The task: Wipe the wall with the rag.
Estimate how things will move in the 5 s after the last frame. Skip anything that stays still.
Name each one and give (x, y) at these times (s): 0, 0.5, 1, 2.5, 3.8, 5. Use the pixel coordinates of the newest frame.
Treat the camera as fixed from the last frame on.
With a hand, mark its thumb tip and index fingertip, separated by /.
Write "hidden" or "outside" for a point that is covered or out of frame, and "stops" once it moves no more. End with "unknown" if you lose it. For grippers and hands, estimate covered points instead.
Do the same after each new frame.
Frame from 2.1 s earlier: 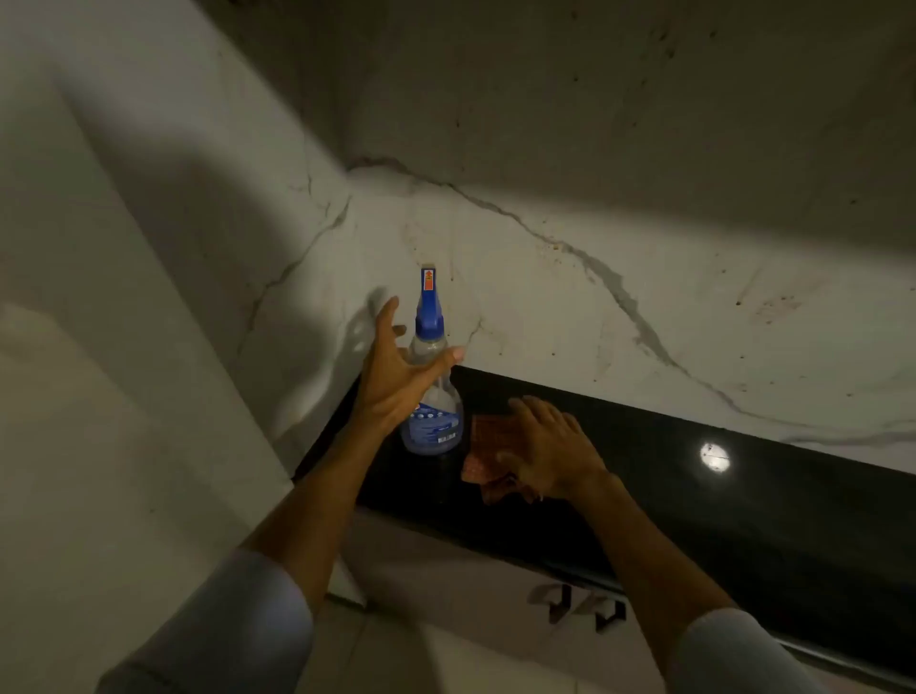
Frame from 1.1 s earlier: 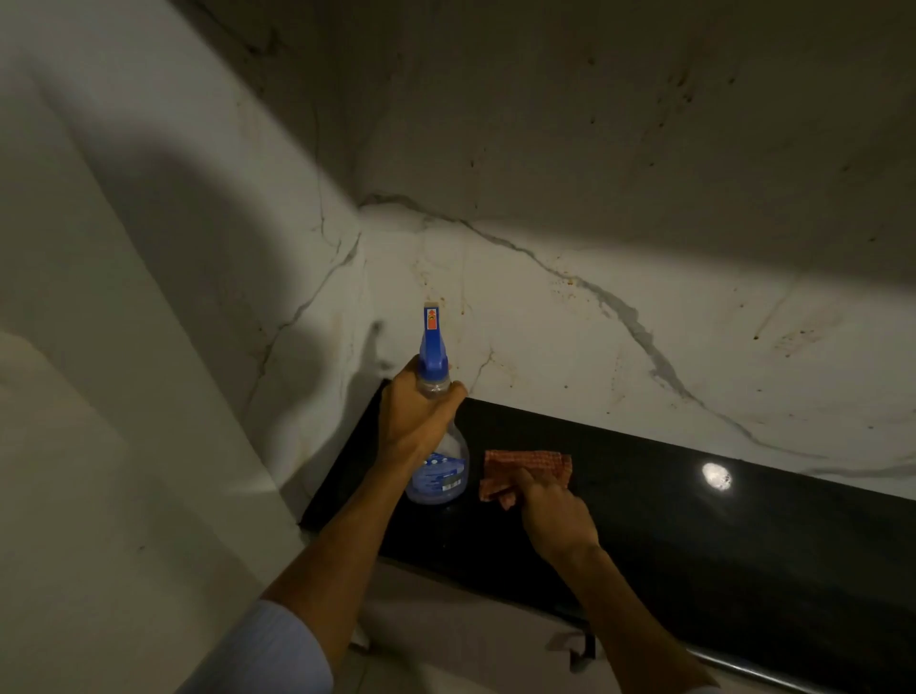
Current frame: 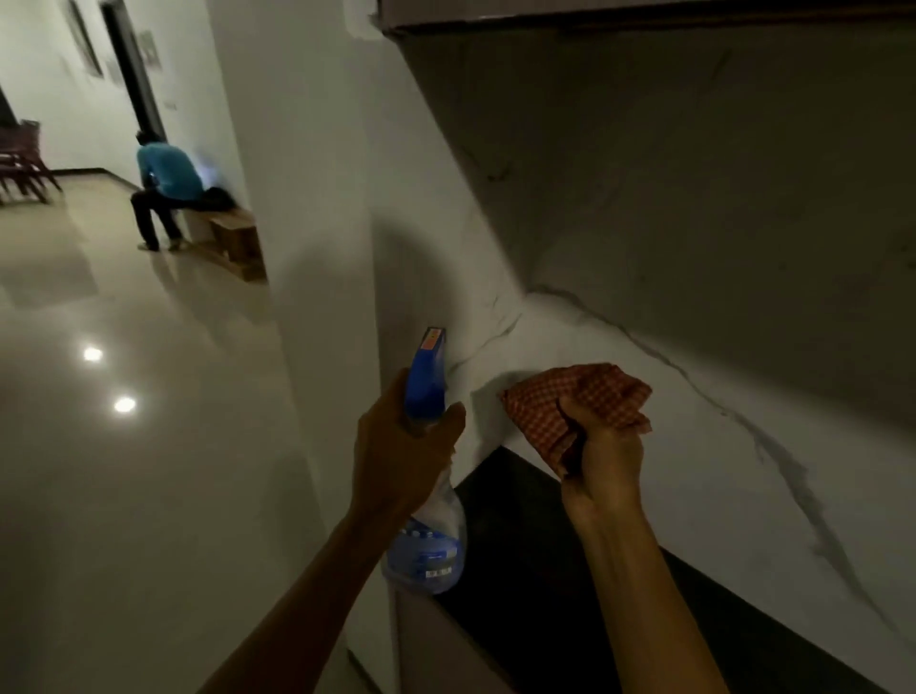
clear spray bottle with blue nozzle: (432, 504) (400, 430) (372, 421) (323, 454) (398, 361) (437, 420)
red checkered rag: (570, 403) (511, 274) (443, 257) (413, 313) (519, 156) (491, 308)
left hand: (458, 405)/(444, 387) (438, 326)/(420, 319) (409, 319)/(395, 308) (378, 348)/(349, 359) (429, 266)/(419, 242) (451, 337)/(444, 326)
right hand: (558, 397)/(574, 381) (496, 277)/(502, 256) (445, 302)/(446, 253) (407, 356)/(412, 285) (511, 205)/(514, 163) (487, 336)/(500, 284)

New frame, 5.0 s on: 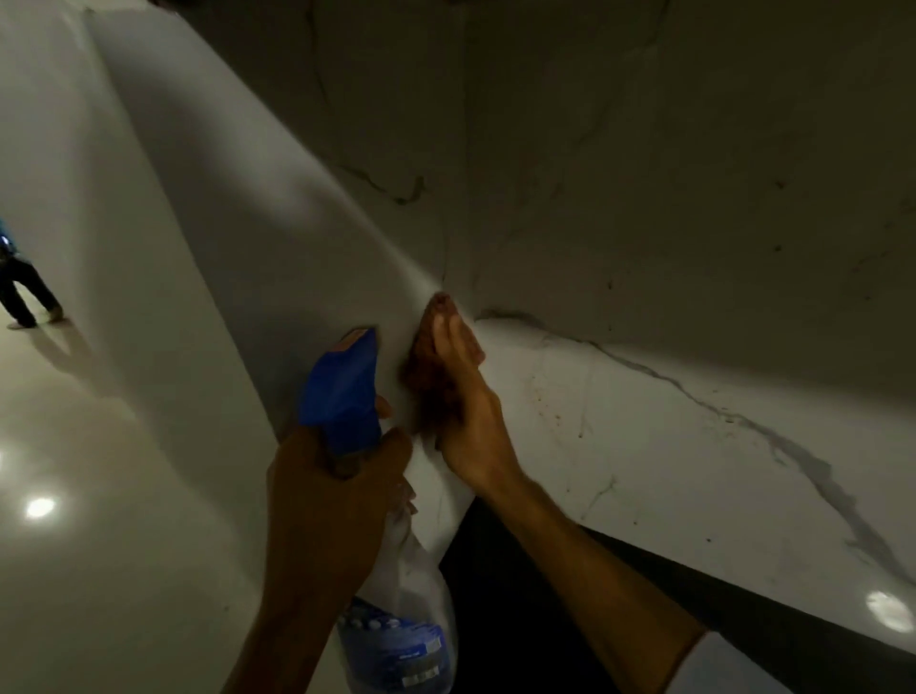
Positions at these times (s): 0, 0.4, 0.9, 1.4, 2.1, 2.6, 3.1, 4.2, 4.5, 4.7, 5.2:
clear spray bottle with blue nozzle: (401, 562) (397, 576) (379, 595) (355, 646) outside (358, 685) outside outside outside outside outside
red checkered rag: (437, 358) (448, 337) (436, 378) (428, 402) (421, 479) (425, 479) (392, 544) (372, 594) (366, 609) (411, 565) (443, 517)
left hand: (394, 428)/(381, 424) (388, 440)/(375, 435) (371, 459)/(362, 460) (366, 520)/(348, 533) (361, 568)/(348, 567) (379, 538)/(367, 532) (341, 654)/(337, 633) unknown
right hand: (439, 391)/(441, 325) (459, 374)/(469, 307) (447, 417)/(453, 346) (444, 436)/(447, 366) (424, 522)/(442, 448) (427, 508)/(431, 453) (397, 590)/(403, 533) unknown

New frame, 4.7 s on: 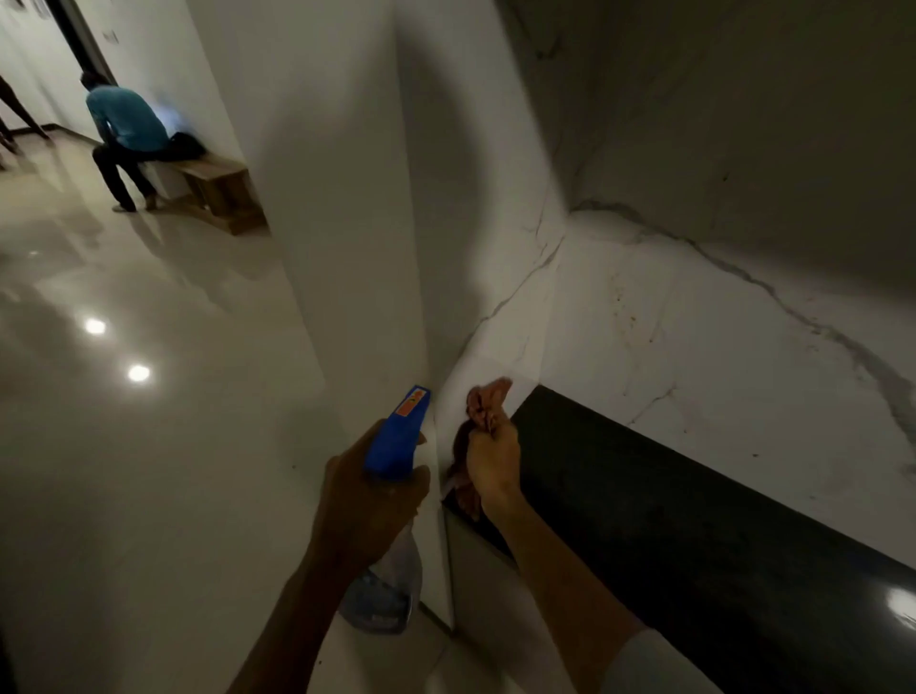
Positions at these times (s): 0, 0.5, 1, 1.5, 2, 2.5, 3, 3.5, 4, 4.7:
clear spray bottle with blue nozzle: (396, 554) (464, 512) (489, 455) (501, 425) (530, 404) (520, 396) (548, 393) (562, 355) (587, 267) (578, 321)
red checkered rag: (479, 422) (509, 394) (528, 218) (521, 123) (657, 140) outside outside outside (684, 89) (654, 140)
left hand: (420, 469)/(418, 439) (489, 427)/(487, 402) (500, 375)/(505, 339) (502, 344)/(508, 318) (530, 320)/(543, 291) (526, 313)/(528, 292) (558, 306)/(557, 282) (593, 258)/(584, 252) (630, 170)/(623, 168) (597, 243)/(590, 229)
right hand: (476, 424)/(486, 398) (495, 412)/(493, 389) (515, 272)/(532, 197) (528, 184)/(508, 119) (685, 114)/(694, 93) (567, 28)/outside (691, 38)/outside (702, 74)/outside (671, 150)/(655, 89) (646, 187)/(623, 143)

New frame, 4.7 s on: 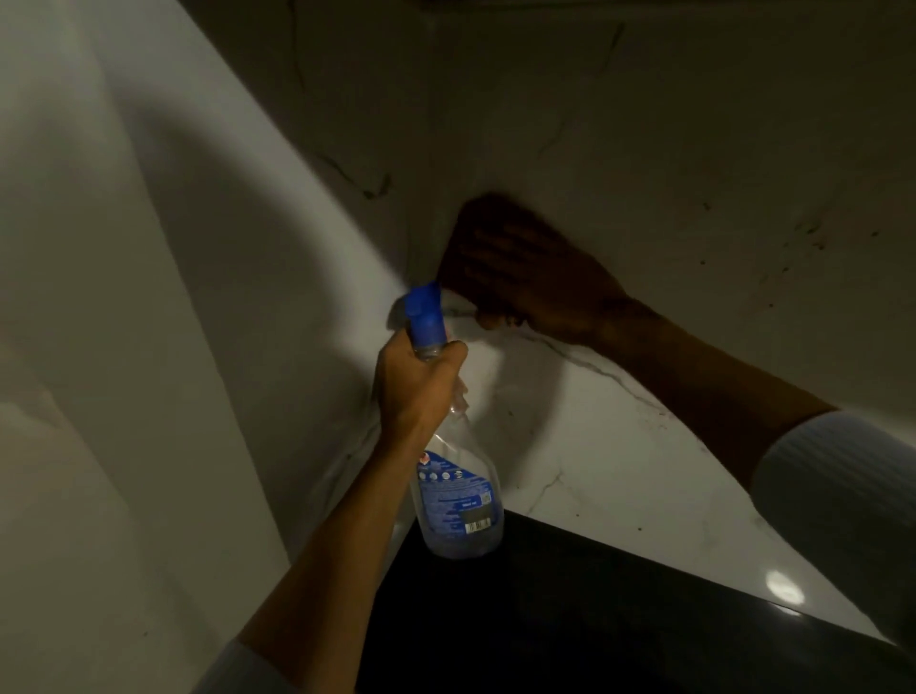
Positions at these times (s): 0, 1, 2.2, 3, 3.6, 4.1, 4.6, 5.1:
clear spray bottle with blue nozzle: (451, 436) (469, 409) (480, 425) (448, 484) (444, 506) (455, 509) (448, 526) (470, 488)
red checkered rag: (492, 255) (620, 150) (534, 299) (486, 342) (502, 395) (557, 368) (519, 366) (536, 360)
left hand: (457, 352)/(447, 341) (482, 322)/(483, 308) (490, 337)/(485, 331) (456, 404)/(452, 403) (457, 424)/(452, 413) (466, 431)/(463, 416) (461, 448)/(453, 431) (483, 411)/(479, 394)
right hand: (494, 296)/(466, 257) (627, 219)/(597, 163) (534, 337)/(508, 285) (486, 385)/(468, 331) (526, 436)/(485, 389) (568, 421)/(544, 358) (529, 417)/(501, 360) (553, 400)/(518, 354)

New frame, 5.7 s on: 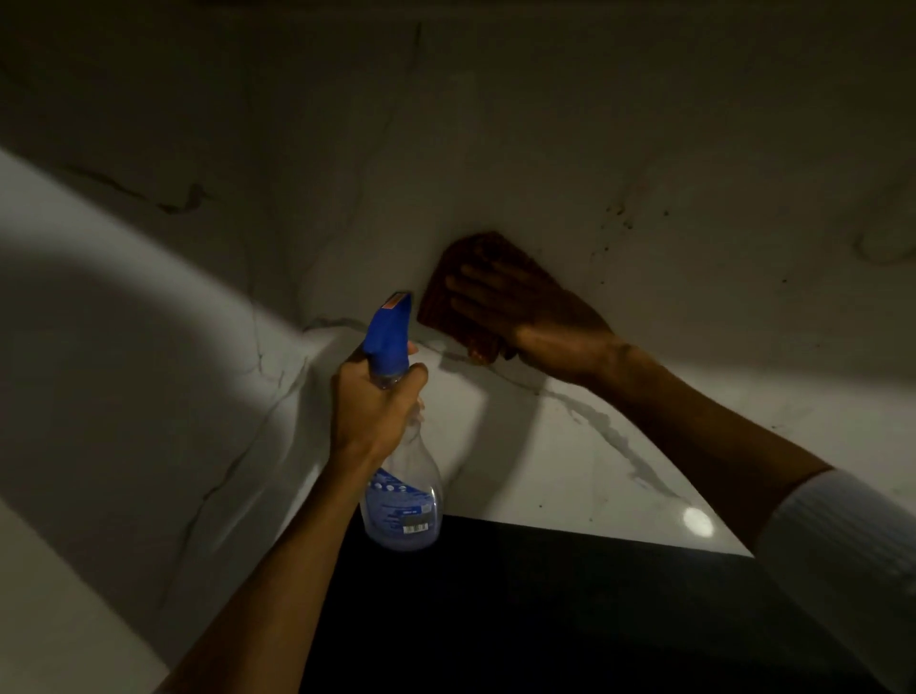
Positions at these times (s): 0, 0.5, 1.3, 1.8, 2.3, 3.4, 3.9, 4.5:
clear spray bottle with blue nozzle: (405, 451) (409, 441) (461, 421) (445, 418) (386, 474) (352, 550) (328, 573) (342, 569)
red checkered rag: (479, 291) (502, 295) (604, 169) (587, 120) (504, 325) (416, 442) (374, 437) (457, 419)
left hand: (417, 368)/(411, 350) (423, 352)/(418, 350) (471, 325)/(463, 309) (442, 324)/(441, 316) (391, 382)/(391, 366) (358, 464)/(356, 460) (333, 488)/(333, 488) (349, 486)/(352, 466)
right hand: (505, 321)/(462, 288) (521, 322)/(480, 286) (599, 230)/(588, 156) (586, 183)/(568, 113) (514, 377)/(488, 319) (420, 475)/(388, 449) (372, 468)/(348, 434) (475, 459)/(445, 422)

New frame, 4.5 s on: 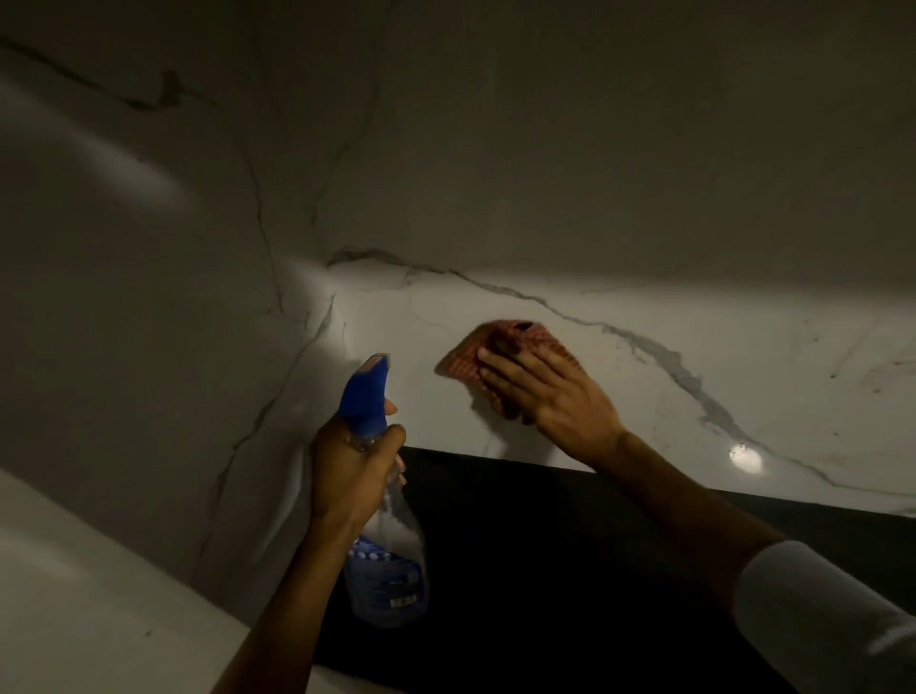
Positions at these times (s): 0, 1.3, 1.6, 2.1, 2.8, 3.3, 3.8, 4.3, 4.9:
clear spray bottle with blue nozzle: (389, 519) (439, 506) (466, 510) (518, 499) (598, 470) (676, 394) (674, 368) (677, 360) (764, 364)
red checkered rag: (504, 362) (605, 442) (650, 370) (707, 335) (702, 293) (775, 197) (767, 17) (824, 166) (849, 276)
left hand: (391, 434)/(393, 414) (452, 417)/(454, 393) (476, 420)/(480, 397) (528, 404)/(536, 385) (609, 366)/(615, 366) (684, 275)/(714, 259) (702, 247)/(708, 235) (720, 238)/(724, 239) (824, 246)/(804, 254)
right hand: (524, 405)/(491, 365) (608, 465)/(573, 445) (682, 433)/(628, 379) (710, 396)/(686, 327) (725, 343)/(691, 286) (789, 272)/(758, 195) (775, 108)/(742, 15) (816, 233)/(796, 163) (831, 338)/(818, 267)

